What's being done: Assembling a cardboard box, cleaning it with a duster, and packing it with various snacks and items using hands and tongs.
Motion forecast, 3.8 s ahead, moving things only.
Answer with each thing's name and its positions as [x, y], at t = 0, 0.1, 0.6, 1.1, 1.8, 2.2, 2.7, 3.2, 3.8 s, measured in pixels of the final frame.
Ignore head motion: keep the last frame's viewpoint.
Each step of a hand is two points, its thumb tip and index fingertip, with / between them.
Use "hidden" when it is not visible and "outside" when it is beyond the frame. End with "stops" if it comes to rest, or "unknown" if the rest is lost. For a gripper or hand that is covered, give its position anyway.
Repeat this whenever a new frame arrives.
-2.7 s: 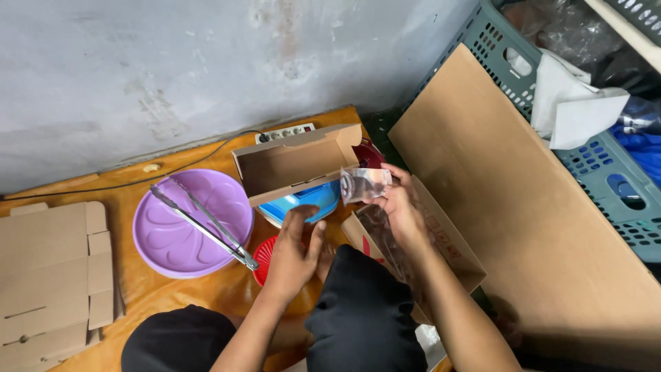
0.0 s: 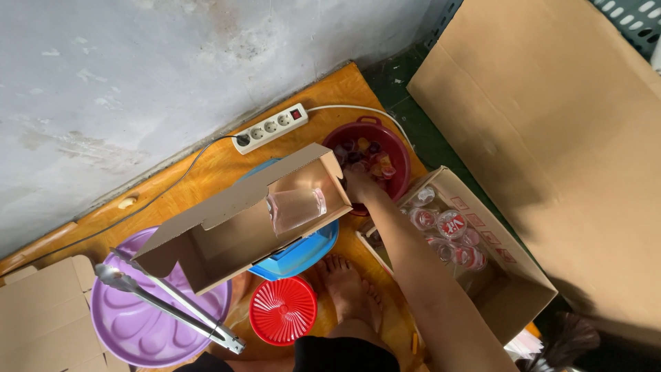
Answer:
handful of small jelly cups: hidden hidden hidden hidden hidden [390, 204] [310, 189] [303, 182] [303, 182]
right hand: [337, 196]/[340, 181] [338, 194]/[341, 180] [327, 186]/[327, 175] [343, 174]/[339, 180] [335, 176]/[337, 173] [384, 208]/[382, 200] [283, 210]/[288, 180] [345, 224]/[354, 197] [466, 219]/[465, 215]

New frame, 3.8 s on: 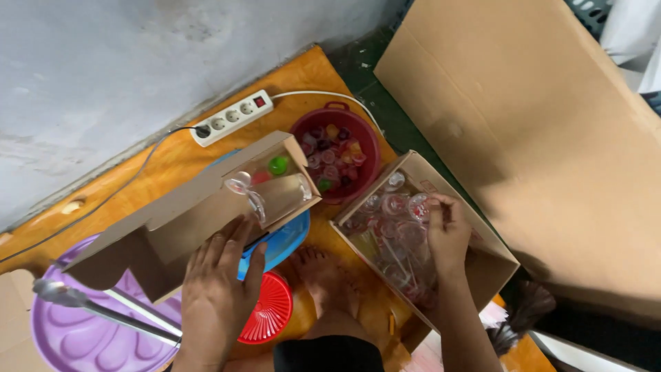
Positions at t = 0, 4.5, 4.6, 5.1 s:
small clear plastic bag: hidden [548, 299] [540, 292] outside
left hand: [261, 247]/[249, 218] outside outside outside
right hand: [435, 202]/[434, 198] [581, 305]/[575, 301] [580, 300]/[575, 294] outside

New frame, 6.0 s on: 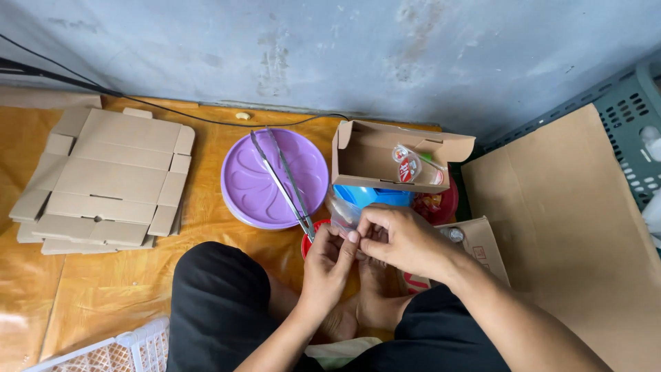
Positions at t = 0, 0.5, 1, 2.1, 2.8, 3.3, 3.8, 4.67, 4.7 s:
small clear plastic bag: [344, 217] [324, 233] [315, 231] [214, 220] [201, 192] [216, 187] [236, 224] [259, 242] [257, 243]
metal tongs: [282, 184] [282, 184] [282, 184] [281, 167] [257, 219] [269, 223] [286, 191] [306, 159] [307, 157]
left hand: [354, 238]/[349, 242] [324, 232]/[326, 241] [318, 237]/[301, 215] [191, 217]/[194, 207] [207, 191]/[206, 181] [226, 204]/[224, 189] [215, 217]/[217, 219] [244, 236]/[249, 231] [242, 237]/[247, 231]
right hand: [360, 240]/[363, 241] [342, 231]/[341, 219] [335, 226]/[335, 224] [303, 203]/[311, 192] [306, 251]/[304, 218] [300, 257]/[305, 235] [307, 236]/[317, 218] [301, 213]/[306, 208] [300, 212]/[305, 207]

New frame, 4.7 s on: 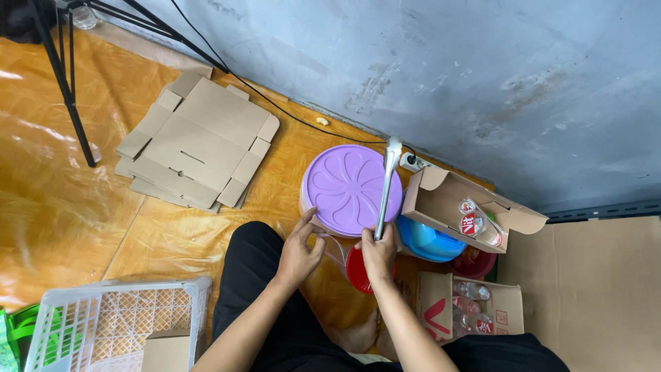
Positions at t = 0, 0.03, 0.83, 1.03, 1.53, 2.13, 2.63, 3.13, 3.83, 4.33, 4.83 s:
small clear plastic bag: [333, 248] [332, 248] [244, 231] [197, 219] [310, 182] [339, 183] [339, 191] [340, 187] [340, 180] stops
metal tongs: [387, 187] [391, 186] [285, 220] [280, 232] [378, 204] [374, 225] [362, 221] [353, 219] [378, 224] [386, 207] [392, 227]
round purple lid: [353, 190] [353, 190] [305, 201] [304, 249] [321, 254] stops
left hand: [321, 239]/[326, 236] [320, 239]/[325, 235] [224, 228]/[230, 223] [179, 218]/[182, 215] [288, 178]/[290, 169] [328, 178]/[324, 176] [327, 182]/[324, 176] [330, 182]/[326, 180] [330, 176]/[325, 177] [331, 179]/[325, 180] [329, 173]/[324, 176]
right hand: [366, 232]/[372, 229] [367, 231]/[372, 228] [325, 242]/[325, 237] [318, 259]/[319, 252] [393, 245]/[399, 229] [389, 248]/[393, 234] [381, 231]/[379, 228] [377, 229]/[372, 232] [401, 246]/[398, 236] [409, 243]/[408, 224] [410, 255]/[414, 241]

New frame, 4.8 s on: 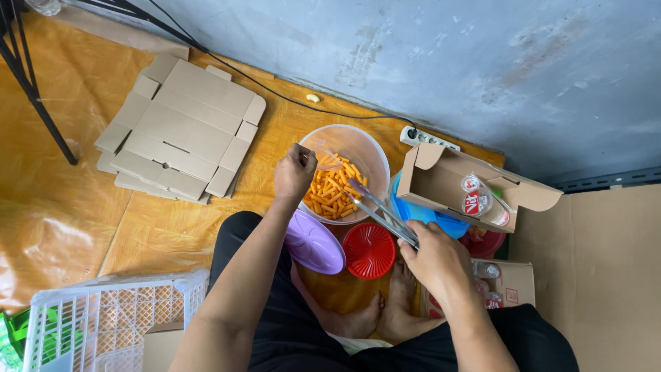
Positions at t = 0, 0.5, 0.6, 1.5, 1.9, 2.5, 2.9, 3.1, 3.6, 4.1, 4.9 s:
metal tongs: [382, 212] [358, 206] [355, 205] [347, 205] [347, 204] [378, 209] [371, 191] [371, 193] [374, 211] [342, 204] [369, 187]
right hand: [403, 241]/[408, 224] [372, 221]/[382, 215] [370, 221]/[380, 215] [361, 219]/[370, 213] [364, 217]/[370, 212] [409, 236]/[409, 221] [398, 225]/[399, 204] [397, 226]/[399, 204] [396, 234]/[401, 221] [360, 217]/[364, 210] [398, 219]/[396, 196]

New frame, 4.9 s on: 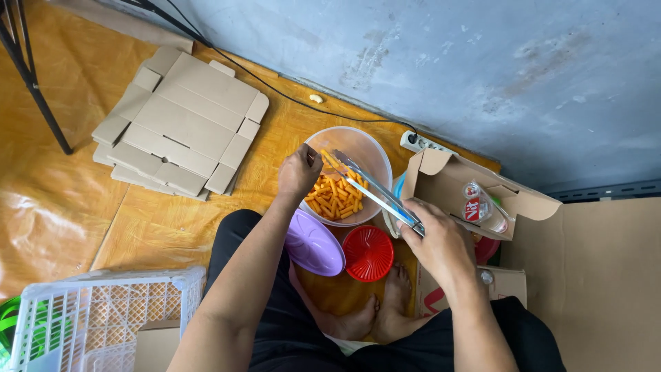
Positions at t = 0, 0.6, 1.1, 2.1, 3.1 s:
metal tongs: [377, 191] [369, 205] [349, 197] [387, 217] [399, 193]
right hand: [405, 224]/[403, 202] [395, 233]/[397, 214] [369, 212]/[362, 202] [419, 244]/[410, 220] [416, 231]/[421, 205]

